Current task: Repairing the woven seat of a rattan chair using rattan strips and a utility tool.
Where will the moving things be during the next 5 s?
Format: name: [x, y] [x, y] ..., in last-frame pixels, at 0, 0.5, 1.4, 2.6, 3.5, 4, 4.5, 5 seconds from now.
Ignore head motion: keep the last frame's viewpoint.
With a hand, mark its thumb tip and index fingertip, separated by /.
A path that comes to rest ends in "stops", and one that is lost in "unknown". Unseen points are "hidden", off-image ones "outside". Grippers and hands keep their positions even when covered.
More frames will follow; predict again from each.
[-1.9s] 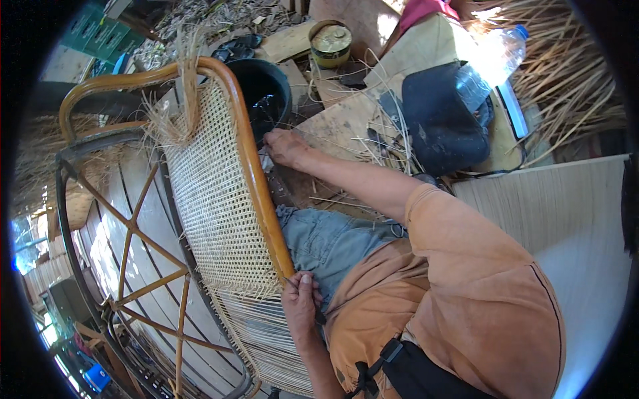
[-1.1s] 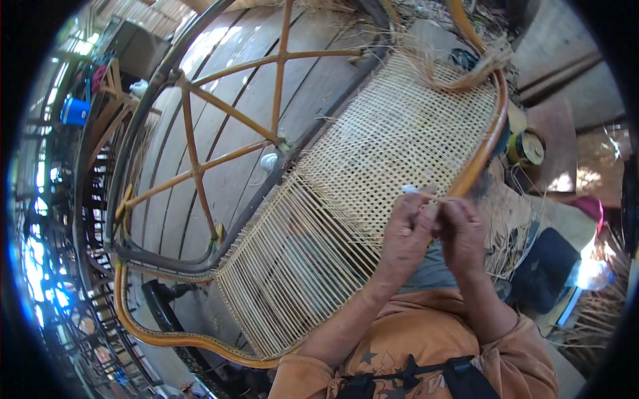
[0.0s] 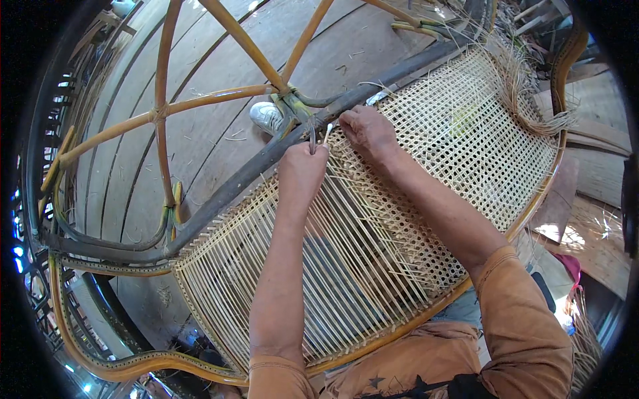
utility knife with dark wrapped handle: [313, 143] [315, 135] [281, 182] [320, 134] [304, 144] [328, 124] [289, 152] [283, 185]
small white-tipped glue stick: [326, 136] [331, 133] [295, 163] [330, 133] [318, 138] [336, 127] [302, 143] [295, 165]
left hand: [323, 146]/[313, 160] [323, 145]/[315, 153] [298, 179]/[300, 198] [328, 142]/[320, 155] [313, 150]/[310, 162] [329, 136]/[324, 144] [299, 155]/[296, 169] [297, 181]/[299, 197]
right hand: [343, 124]/[345, 122] [342, 126]/[343, 123] [349, 129]/[343, 123] [349, 122]/[348, 119] [348, 119]/[348, 112] [350, 120]/[349, 106] [352, 122]/[346, 116] [357, 124]/[346, 118]

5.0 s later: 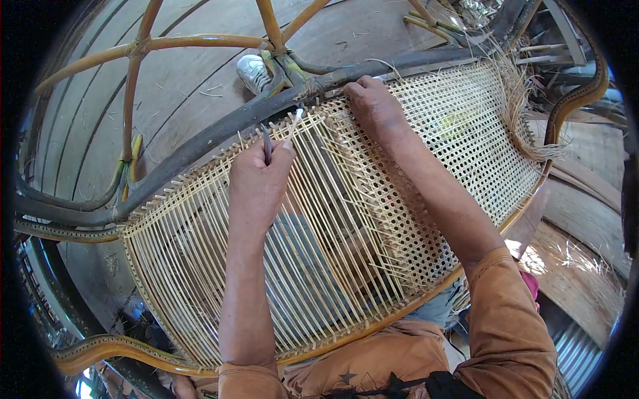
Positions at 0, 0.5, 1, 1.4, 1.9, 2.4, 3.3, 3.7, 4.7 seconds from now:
utility knife with dark wrapped handle: [268, 148] [273, 166] [258, 178] [259, 181] hidden hidden hidden hidden [329, 166]
small white-tipped glue stick: [295, 125] [304, 137] [291, 144] [276, 131] [514, 266] [480, 238] [488, 232] [488, 232] hidden
left hand: [285, 145]/[282, 165] [297, 162]/[296, 176] [282, 168]/[287, 178] [286, 159]/[292, 151] [474, 276]/[494, 250] [432, 278]/[421, 276] [392, 240]/[385, 238] [400, 244]/[394, 236] [404, 145]/[370, 116]
right hand: [356, 101]/[347, 91] [355, 106]/[345, 95] [355, 110]/[346, 94] [359, 115]/[347, 90] [483, 269]/[476, 260] [471, 239]/[470, 235] [464, 261]/[465, 257] [451, 268]/[451, 267] [417, 91]/[412, 84]

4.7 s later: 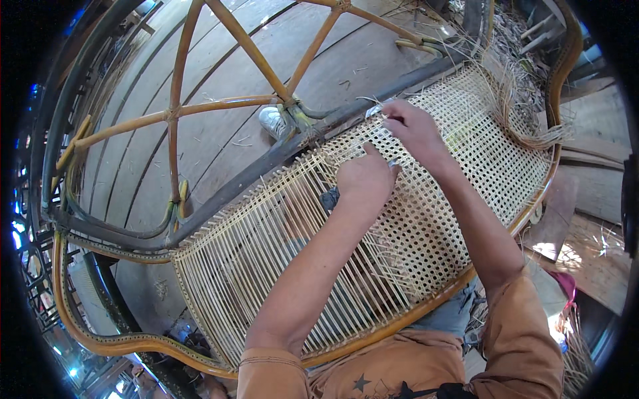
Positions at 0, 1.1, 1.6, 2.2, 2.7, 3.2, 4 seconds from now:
utility knife with dark wrapped handle: [332, 198] [339, 193] [325, 197] [320, 192] [324, 191] [334, 189] [333, 188]
left hand: [392, 169]/[360, 150] [377, 156]/[371, 160] [379, 160]/[370, 151] [384, 160]/[336, 141] [385, 160]/[339, 141] [382, 160]/[341, 141] [382, 162]/[344, 138]
right hand: [390, 120]/[386, 114] [342, 133]/[342, 134] [329, 139]/[329, 141] [391, 114]/[390, 115] [374, 115]/[374, 113] [373, 115]/[372, 115] [370, 123]/[367, 121]

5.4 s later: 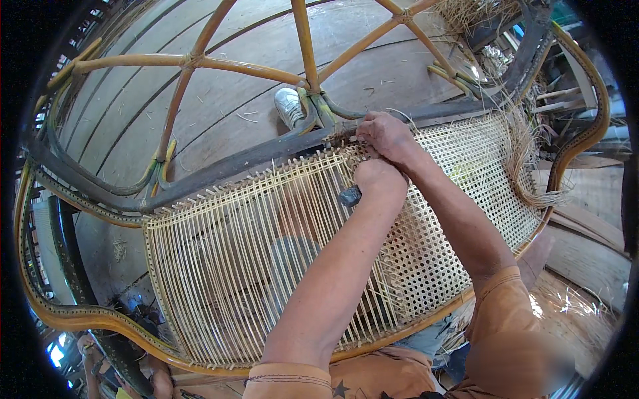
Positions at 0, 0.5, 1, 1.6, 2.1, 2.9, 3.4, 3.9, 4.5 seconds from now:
utility knife with dark wrapped handle: [350, 197] [350, 197] [350, 197] [403, 336] [393, 324] hidden hidden hidden [450, 321]
short thin rattan strip: hidden hidden hidden hidden hidden hidden [533, 207] [506, 247] [461, 321]
left hand: [394, 177]/[388, 178] [392, 175]/[389, 172] [392, 183]/[385, 174] [413, 343]/[397, 338] [404, 329]/[392, 327] [406, 331]/[393, 327] [406, 337]/[392, 335] [443, 330]/[424, 327] [457, 328]/[449, 322]
right hand: [363, 135]/[361, 134] [361, 139]/[362, 141] [371, 127]/[370, 126] [471, 302]/[470, 298] [437, 316]/[436, 312] [511, 252]/[508, 247] [526, 212]/[526, 209] [511, 253]/[509, 253] [471, 315]/[470, 312]

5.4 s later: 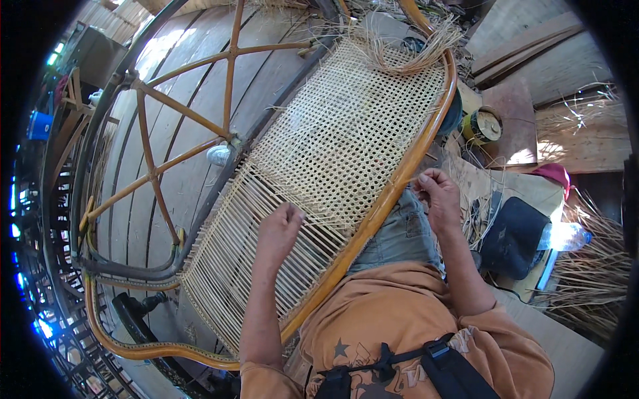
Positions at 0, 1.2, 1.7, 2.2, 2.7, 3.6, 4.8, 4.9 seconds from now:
utility knife with dark wrapped handle: hidden [439, 202] [430, 243] [427, 240] [429, 242] hidden hidden hidden
thin pale rattan strip: hidden hidden hidden [484, 238] [452, 276] [482, 232] hidden hidden
left hand: [303, 213]/[295, 217] [451, 205]/[443, 198] [433, 246]/[426, 240] [432, 243]/[423, 237] [433, 245]/[427, 237] [381, 124]/[374, 116] [402, 251]/[398, 248] [394, 254]/[390, 255]
right hand: [423, 176]/[423, 174] [489, 285]/[490, 285] [471, 301]/[474, 307] [476, 254]/[479, 260] [458, 299]/[462, 294] [504, 279]/[502, 279] [485, 156]/[484, 161] [487, 157]/[488, 161]

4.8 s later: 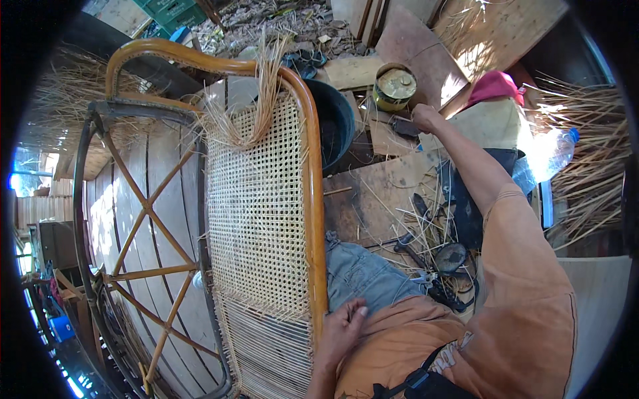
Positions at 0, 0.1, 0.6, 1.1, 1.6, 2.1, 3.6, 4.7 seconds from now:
long flexible rattan strip: hidden hidden [428, 120] [434, 123] [407, 310] [409, 289] [357, 332] [369, 329]
left hand: [358, 308]/[357, 302] [356, 309]/[358, 307] [351, 298]/[356, 307] [353, 294]/[359, 302] [400, 313]/[398, 302] [310, 331]/[318, 333] [333, 320]/[327, 313] [313, 321]/[318, 312]
right hand: [407, 121]/[411, 127] [410, 121]/[414, 124] [439, 135]/[442, 134] [449, 137]/[450, 138] [419, 305]/[421, 299] [456, 260]/[459, 261] [336, 307]/[332, 304] [316, 302]/[315, 299]

